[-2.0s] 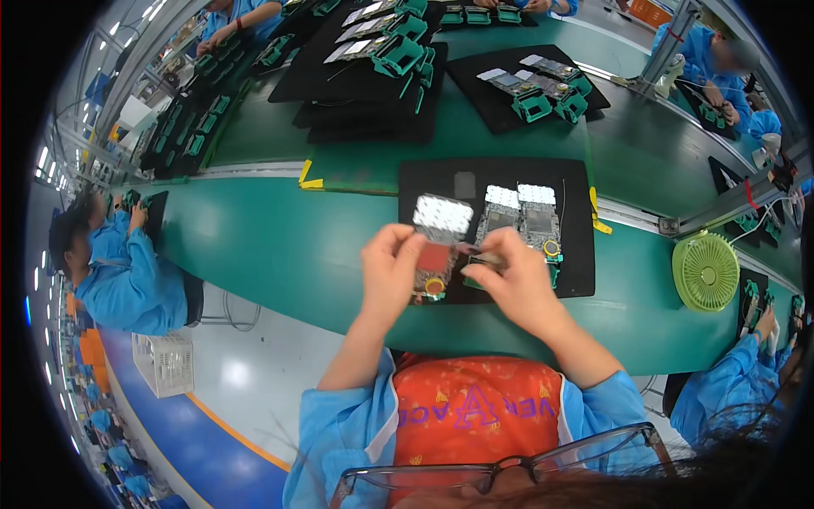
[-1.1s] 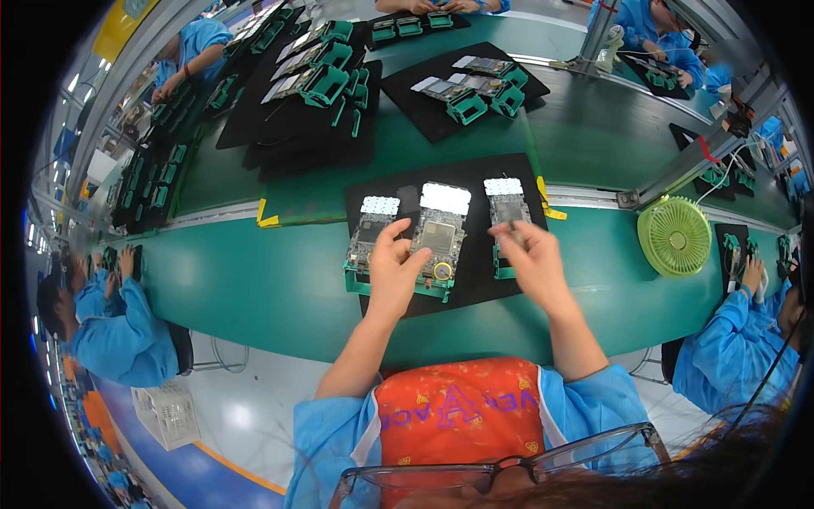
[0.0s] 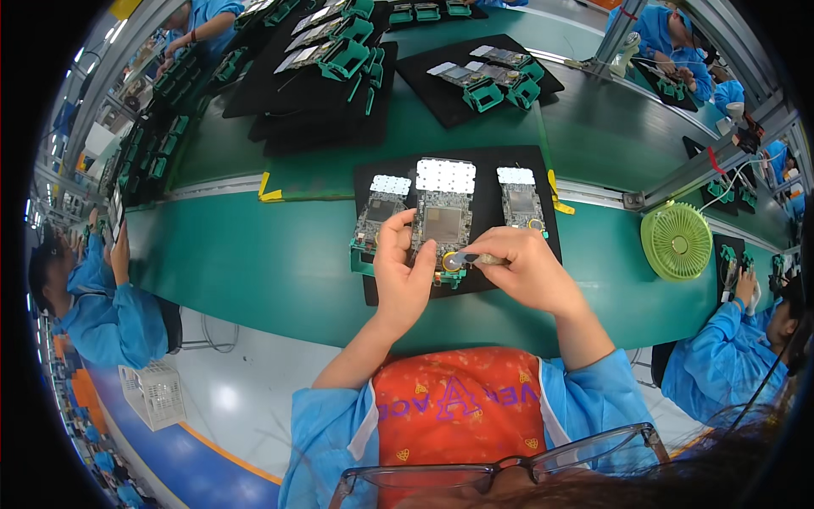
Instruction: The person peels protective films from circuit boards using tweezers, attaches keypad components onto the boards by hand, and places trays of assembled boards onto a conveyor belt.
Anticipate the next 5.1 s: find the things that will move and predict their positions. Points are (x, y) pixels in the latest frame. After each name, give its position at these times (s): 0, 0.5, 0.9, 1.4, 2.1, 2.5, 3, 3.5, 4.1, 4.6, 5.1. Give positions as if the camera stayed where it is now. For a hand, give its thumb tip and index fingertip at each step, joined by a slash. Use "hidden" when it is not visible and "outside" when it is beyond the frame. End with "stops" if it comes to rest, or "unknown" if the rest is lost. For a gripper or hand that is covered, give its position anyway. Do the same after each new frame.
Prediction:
metal tweezers: (483, 258) (463, 250) (462, 247) (458, 246) (489, 251) (479, 253) (513, 206) (478, 249) (465, 249) (475, 244) (511, 233)
circuit board with white keypad and green frame: (443, 221) (440, 217) (440, 214) (441, 217) (448, 224) (442, 229) (433, 246) (451, 245) (454, 247) (451, 248) (461, 253)
left hand: (433, 243)/(418, 212) (436, 245)/(419, 213) (435, 248)/(415, 215) (441, 253)/(418, 215) (447, 255)/(422, 215) (442, 256)/(415, 210) (410, 250)/(408, 227) (429, 247)/(430, 234) (432, 248)/(439, 247) (427, 246)/(430, 246) (446, 255)/(440, 257)
right hand: (479, 265)/(470, 249) (463, 258)/(463, 245) (459, 255)/(463, 241) (457, 253)/(462, 240) (471, 256)/(483, 248) (462, 258)/(476, 249) (493, 198)/(497, 202) (456, 251)/(457, 242) (450, 252)/(454, 245) (465, 253)/(481, 234) (467, 258)/(483, 251)

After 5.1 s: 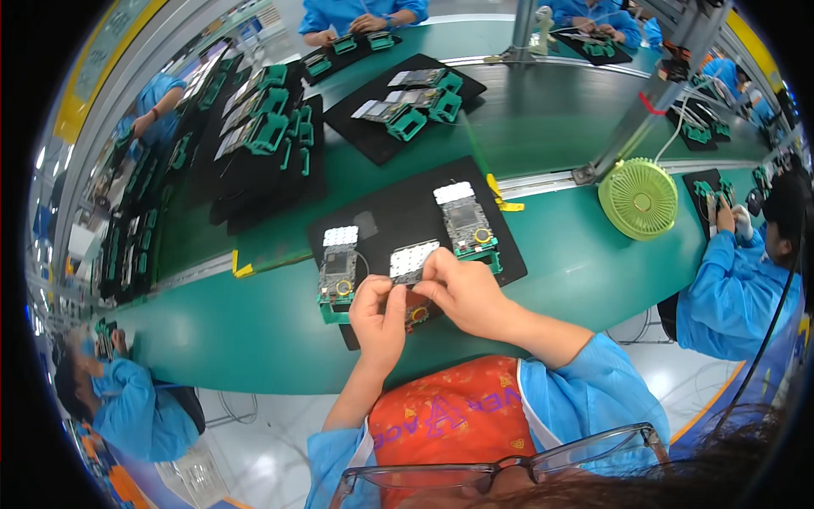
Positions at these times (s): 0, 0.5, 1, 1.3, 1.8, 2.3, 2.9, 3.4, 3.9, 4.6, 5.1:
metal tweezers: (455, 251) (484, 233) (492, 237) (497, 239) (505, 243) (491, 258) (496, 252) (489, 252) (505, 257) (506, 234) (506, 218)
circuit board with white keypad and green frame: (413, 282) (400, 259) (383, 248) stops
circuit board with white keypad and green frame: (467, 225) (467, 225) (462, 234) (456, 224) (454, 220) (463, 219) (466, 224) (467, 225) (468, 229) (459, 241) (447, 249)
left hand: (400, 288)/(396, 291) (388, 252)/(383, 254) (461, 243)/(437, 221) (455, 246)/(431, 214) (451, 252)/(454, 241) (464, 259)/(462, 254) (457, 262)/(436, 221) (462, 262)/(438, 220) (459, 266)/(438, 221) (454, 267)/(431, 228) (435, 264)/(423, 236)
right hand: (420, 286)/(433, 275) (466, 245)/(479, 228) (476, 248)/(475, 249) (478, 249)/(473, 246) (482, 241)/(488, 240) (480, 261)/(481, 249) (478, 258)/(483, 251) (478, 261)/(484, 252) (487, 261)/(491, 255) (474, 266)/(485, 265) (492, 232)/(497, 226)

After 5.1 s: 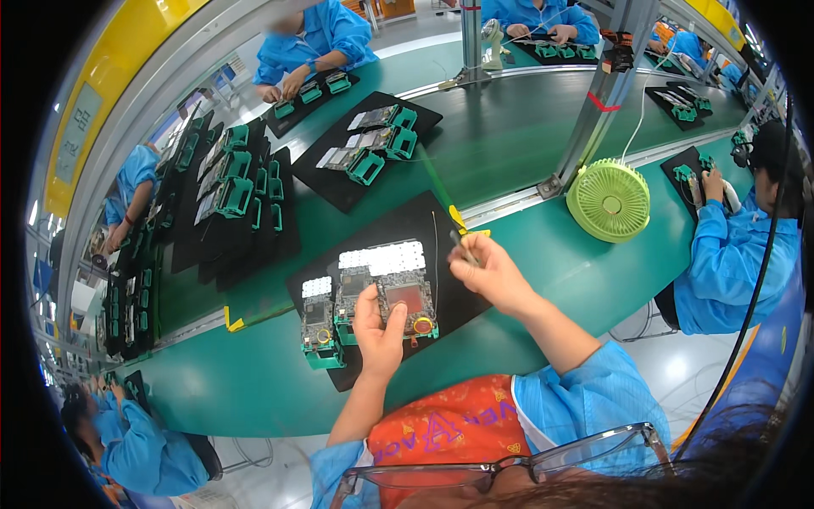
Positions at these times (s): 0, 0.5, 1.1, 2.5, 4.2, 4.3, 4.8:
metal tweezers: (464, 251) (456, 282) (437, 297) (460, 283) hidden hidden (534, 160)
circuit board with white keypad and green frame: (318, 319) (318, 319) (318, 319) (318, 319) (368, 58) (378, 51) (484, 81)
circuit board with white keypad and green frame: (352, 290) (352, 290) (352, 290) (352, 290) (418, 60) (431, 54) (498, 98)
circuit board with white keypad and green frame: (404, 293) (406, 301) (396, 303) (372, 314) (465, 89) (478, 82) (507, 120)
black foam tray: (384, 288) (384, 288) (384, 288) (384, 288) (452, 96) (462, 92) (501, 121)
left hand: (400, 305)/(386, 280) (407, 302)/(411, 294) (411, 307)/(411, 301) (428, 287)/(426, 289) (293, 274)/(312, 231) (306, 280)/(324, 241) (339, 229)/(340, 224)
right hand: (451, 267)/(457, 260) (433, 291)/(436, 292) (424, 300)/(428, 296) (451, 292)/(463, 282) (516, 155)/(532, 129) (521, 148)/(539, 127) (521, 157)/(535, 157)

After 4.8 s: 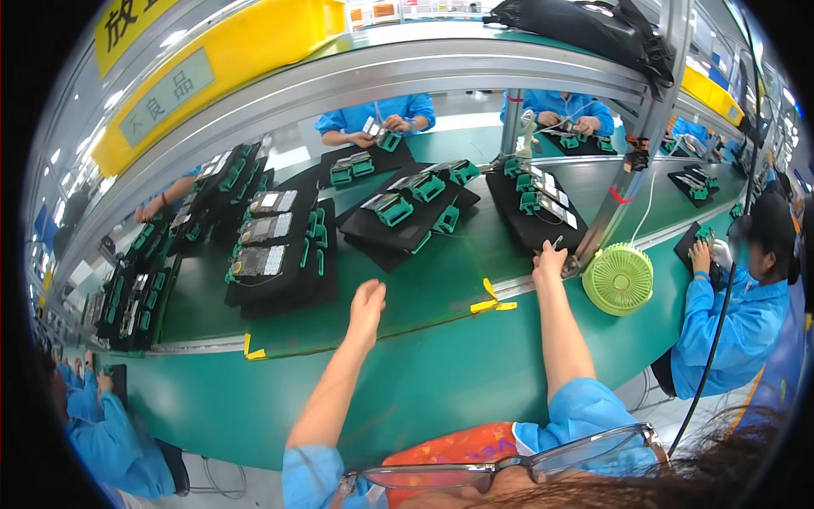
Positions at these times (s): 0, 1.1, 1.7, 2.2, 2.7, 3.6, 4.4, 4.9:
metal tweezers: (556, 244) (560, 261) (429, 320) (404, 341) (433, 350) (419, 373) (425, 376) (422, 381)
circuit board with white keypad and green frame: (528, 171) (522, 203) stops
circuit board with white keypad and green frame: (537, 187) (530, 220) stops
circuit board with white keypad and green frame: (546, 207) (539, 236) stops
black foam tray: (535, 207) (529, 231) stops
black foam tray: (407, 232) (424, 317) (412, 346) stops
circuit board with white keypad and green frame: (387, 207) (391, 324) (352, 354) (337, 385) (354, 381) (380, 376) (400, 375) (403, 374)
circuit board with white keypad and green frame: (418, 186) (432, 292) (409, 331) stops
circuit board with white keypad and green frame: (453, 171) (482, 266) (477, 335) stops
small green plastic bracket: (446, 220) (484, 333) (434, 412) stops
left hand: (381, 284)/(379, 280) (387, 373)/(396, 364) (346, 337)/(336, 326) (349, 380)/(350, 350) (361, 373)/(362, 358) (382, 379)/(385, 368) (390, 381)/(392, 373) (395, 383)/(396, 374)
right hand: (546, 241)/(557, 241) (550, 272)/(560, 253) (436, 338)/(426, 327) (397, 363)/(396, 357) (404, 363)/(404, 361) (397, 375)/(401, 372) (412, 384)/(418, 372) (413, 382)/(415, 374)

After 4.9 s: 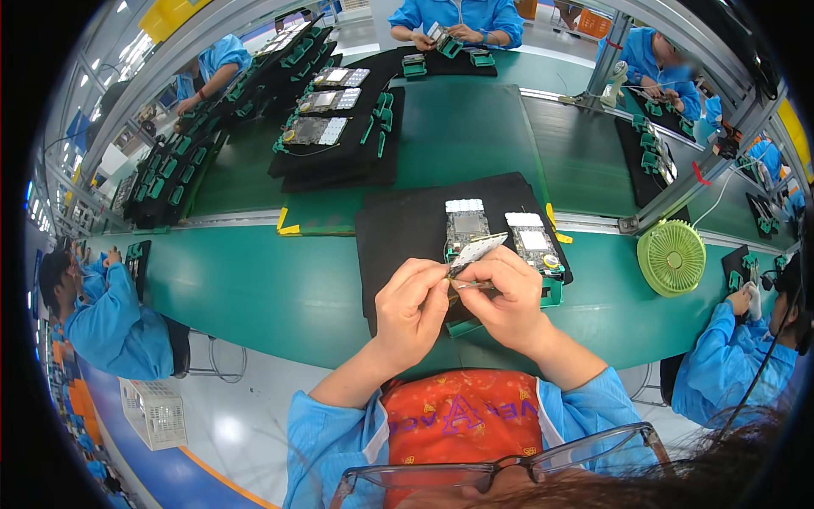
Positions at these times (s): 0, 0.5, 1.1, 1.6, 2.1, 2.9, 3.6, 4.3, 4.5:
metal tweezers: (473, 285) (476, 283) (489, 274) (508, 255) (527, 236) (480, 277) (550, 208) (568, 211) (554, 246)
circuit board with white keypad and green frame: (469, 265) (470, 263) (470, 269) (467, 274) (389, 251) (401, 247) stops
circuit board with white keypad and green frame: (467, 227) (467, 227) (467, 227) (467, 227) (467, 227) (442, 214) (474, 225) (486, 232) (509, 234)
left hand: (443, 280)/(448, 270) (445, 278)/(450, 270) (440, 274)/(444, 265) (450, 281)/(444, 280) (379, 224)/(376, 226) (430, 213)/(426, 189) (436, 225)/(439, 208) (458, 239)/(461, 219) (475, 245)/(477, 228)
right hand: (462, 284)/(468, 275) (465, 282)/(469, 273) (471, 280)/(486, 262) (463, 286)/(482, 279) (512, 243)/(526, 231) (486, 288)/(487, 294) (532, 212)/(529, 208) (536, 223)/(529, 218) (518, 245)/(517, 241)

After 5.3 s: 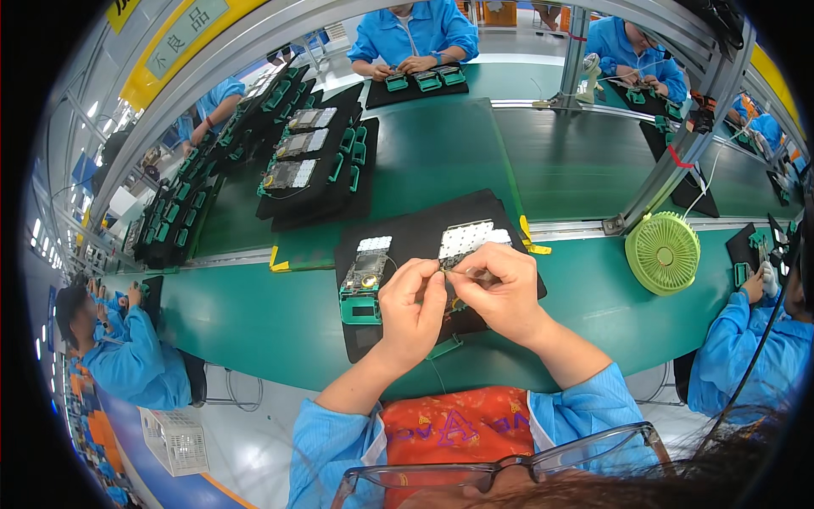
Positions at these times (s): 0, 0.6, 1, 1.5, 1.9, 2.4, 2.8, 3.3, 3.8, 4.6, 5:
metal tweezers: (483, 276) (480, 272) (489, 258) (499, 243) (501, 244) (502, 234) (503, 211) (514, 253) (493, 266) (508, 260) (534, 249)
circuit board with white keypad and green frame: (462, 265) (458, 267) (461, 268) (445, 264) (449, 248) (442, 239) stops
circuit board with white keypad and green frame: (500, 247) (500, 247) (500, 247) (500, 247) (500, 270) (480, 251) (492, 272) (481, 262) (488, 256) (512, 262) (509, 262)
left hand: (438, 276)/(440, 268) (432, 274)/(433, 267) (441, 273)/(434, 277) (421, 248)/(421, 253) (445, 265)/(426, 225) (453, 250)/(446, 222) (451, 280)/(459, 262) (442, 267)/(448, 260) (453, 273)/(455, 267) (467, 274)/(467, 269) (493, 263)/(495, 257)
right hand: (457, 275)/(463, 276) (461, 276)/(477, 262) (461, 278)/(477, 269) (491, 255)/(509, 237) (499, 262)/(498, 228) (489, 249)/(486, 213) (489, 224)/(487, 226) (481, 253)/(484, 250) (470, 268)/(475, 261) (485, 270)/(491, 266) (508, 261)/(512, 259)

